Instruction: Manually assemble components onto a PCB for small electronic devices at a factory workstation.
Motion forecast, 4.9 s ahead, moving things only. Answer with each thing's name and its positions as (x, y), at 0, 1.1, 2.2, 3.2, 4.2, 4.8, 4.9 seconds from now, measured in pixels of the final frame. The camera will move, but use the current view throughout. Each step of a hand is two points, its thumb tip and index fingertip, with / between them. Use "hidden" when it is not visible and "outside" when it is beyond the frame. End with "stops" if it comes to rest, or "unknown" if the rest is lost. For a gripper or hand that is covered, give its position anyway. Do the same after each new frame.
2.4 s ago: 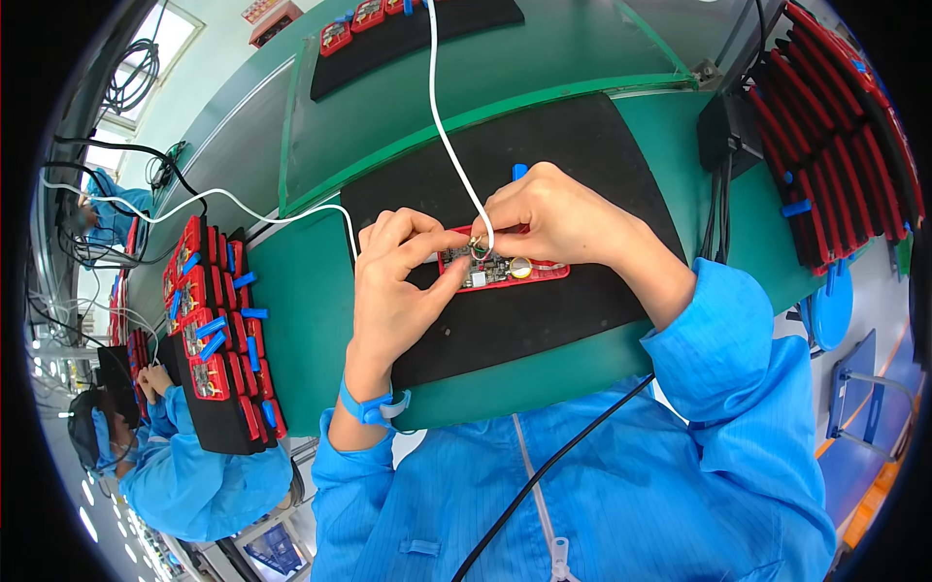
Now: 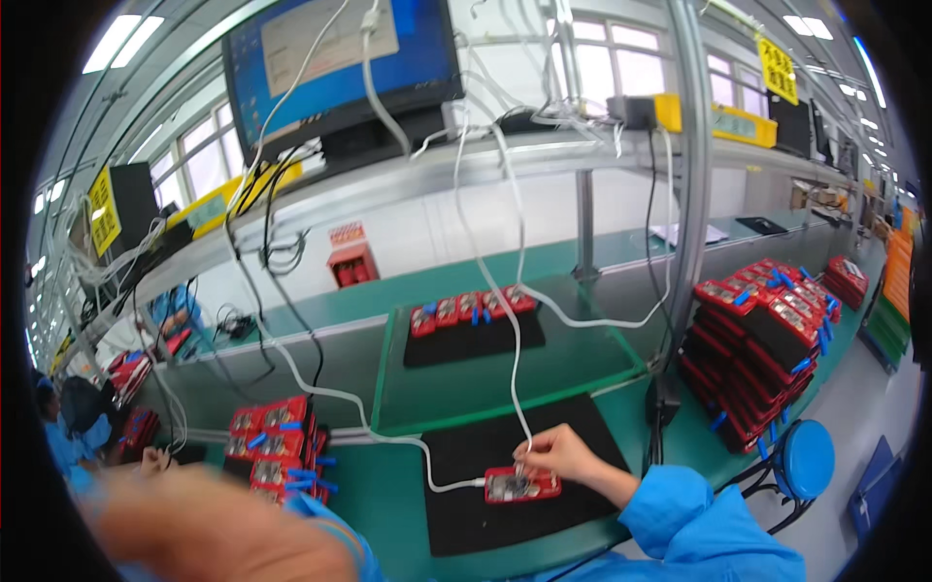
black computer mouse: (518, 119) (496, 128) (498, 130) stops
right hand: (518, 459)/(515, 460) (514, 125)/(532, 103) (503, 142)/(497, 130) stops

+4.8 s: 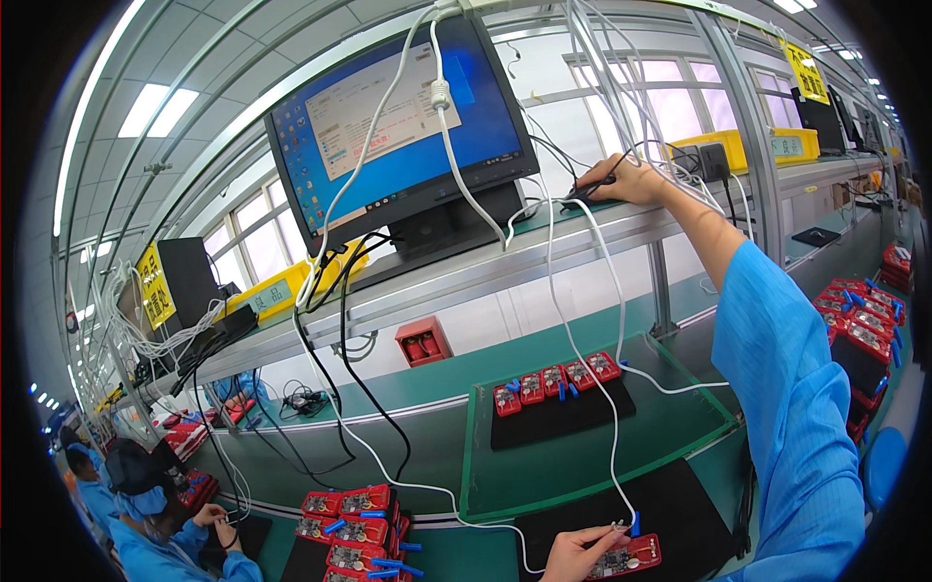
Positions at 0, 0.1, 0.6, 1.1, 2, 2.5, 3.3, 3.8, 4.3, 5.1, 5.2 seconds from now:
white test probe cable: (633, 517) (633, 517) (618, 521) (618, 522) (623, 531) (619, 540) (610, 546) stops
left hand: (617, 533)/(621, 536) (617, 533)/(622, 536) (603, 534)/(609, 534) (610, 534)/(618, 533) outside/(590, 542) (603, 556)/(599, 552) (598, 561)/(599, 553) stops
right hand: (592, 197)/(580, 185) (591, 197)/(579, 186) (594, 179)/(588, 171) (622, 537)/(611, 520) (607, 542)/(602, 542) (606, 547)/(600, 539) (608, 550)/(603, 546) stops

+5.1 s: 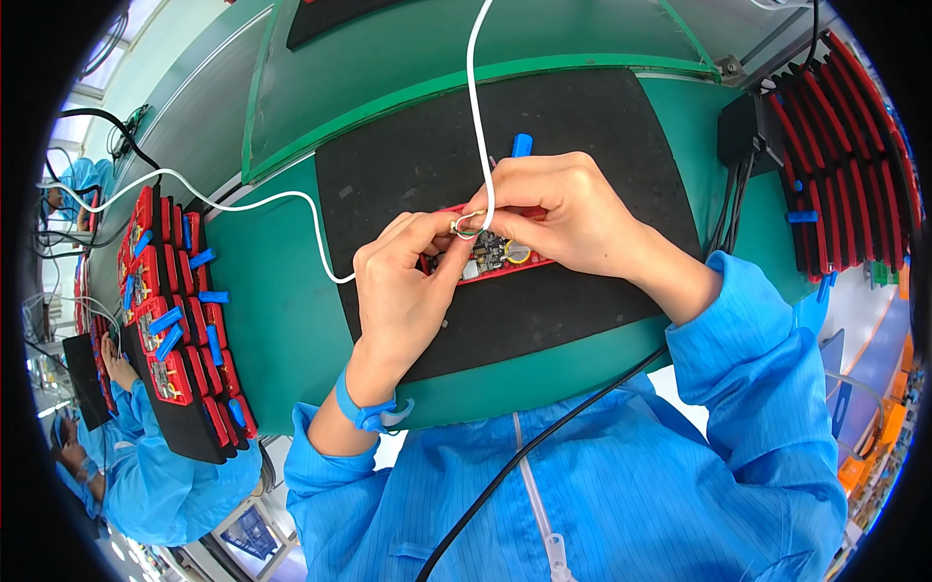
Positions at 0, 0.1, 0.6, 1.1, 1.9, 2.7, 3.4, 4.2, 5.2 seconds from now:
white test probe cable: (488, 220) (488, 221) (486, 241) (522, 172) (508, 207) (494, 221) (496, 223) (493, 227) (492, 229)
white USB cable: (345, 279) (345, 279) (345, 279) (404, 251) (443, 227) (450, 241) stops
left hand: (466, 236)/(463, 217) (466, 237)/(462, 218) (463, 244)/(455, 230) (402, 267)/(401, 238) (477, 237)/(472, 217) (469, 242)/(467, 230) (466, 248)/(467, 228) stops

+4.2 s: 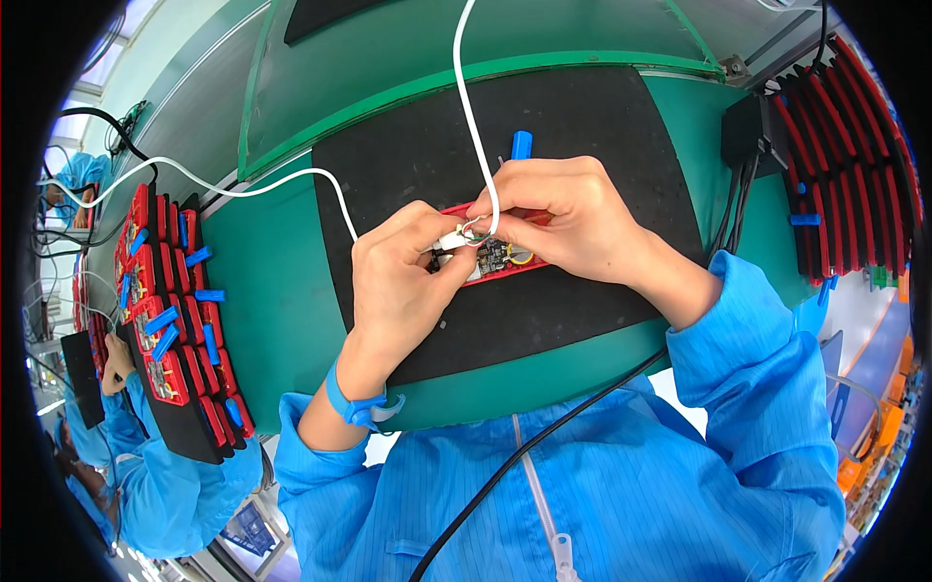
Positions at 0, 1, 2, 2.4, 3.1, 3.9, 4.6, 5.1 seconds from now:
white USB cable: (450, 240) (453, 245) (454, 245) (454, 246) (455, 247) (457, 246) (458, 246) (395, 225)

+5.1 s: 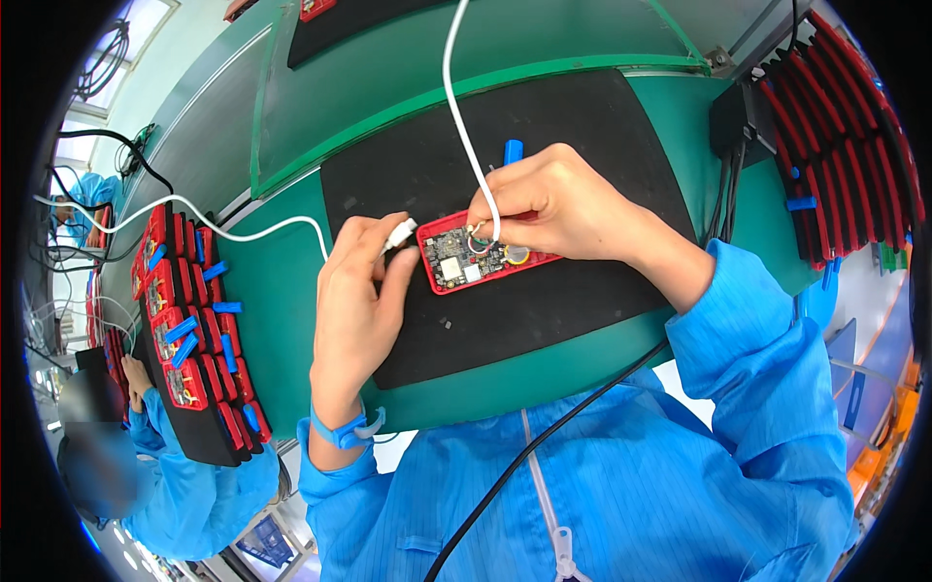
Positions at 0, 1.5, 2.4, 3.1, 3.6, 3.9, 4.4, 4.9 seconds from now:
circuit board in red case: (488, 252) (488, 252) (488, 252) (486, 244) (488, 248) (473, 230) (527, 306) (527, 306)
white test probe cable: (495, 231) (510, 225) (511, 224) (514, 221) (528, 224) (522, 209) (509, 219) (498, 200)
white USB cable: (399, 233) (323, 280) (336, 269) (327, 267) (311, 270) (276, 232) (338, 490) (338, 490)
left hand: (405, 255)/(409, 224) (406, 267)/(407, 254) (415, 265)/(411, 252) (418, 256)/(418, 244) (429, 249)/(427, 231) (435, 252)/(428, 201) (478, 276)/(453, 183) (465, 266)/(421, 162)
right hand: (484, 234)/(482, 224) (493, 232)/(487, 221) (492, 234)/(488, 221) (498, 227)/(493, 217) (509, 231)/(506, 221) (508, 216)/(502, 205) (504, 238)/(492, 230) (498, 220)/(480, 213)

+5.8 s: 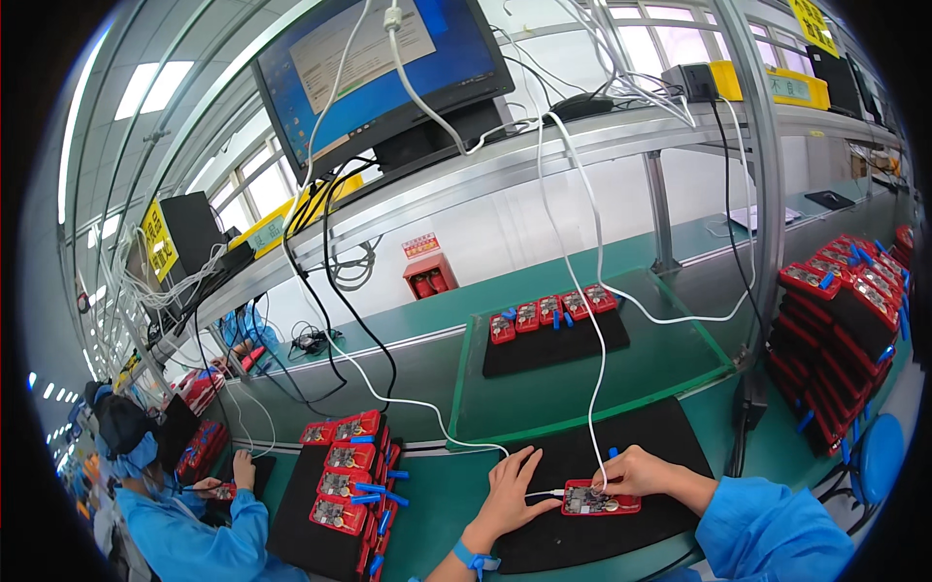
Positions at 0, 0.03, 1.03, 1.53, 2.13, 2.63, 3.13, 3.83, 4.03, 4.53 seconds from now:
left hand: (559, 503)/(539, 451) (559, 503)/(541, 451) (564, 504)/(539, 447) (563, 504)/(539, 448) (569, 499)/(566, 467) (603, 495)/(602, 482) (585, 491)/(590, 479) (584, 489)/(592, 483) (582, 482)/(590, 476) (585, 497)/(592, 488)

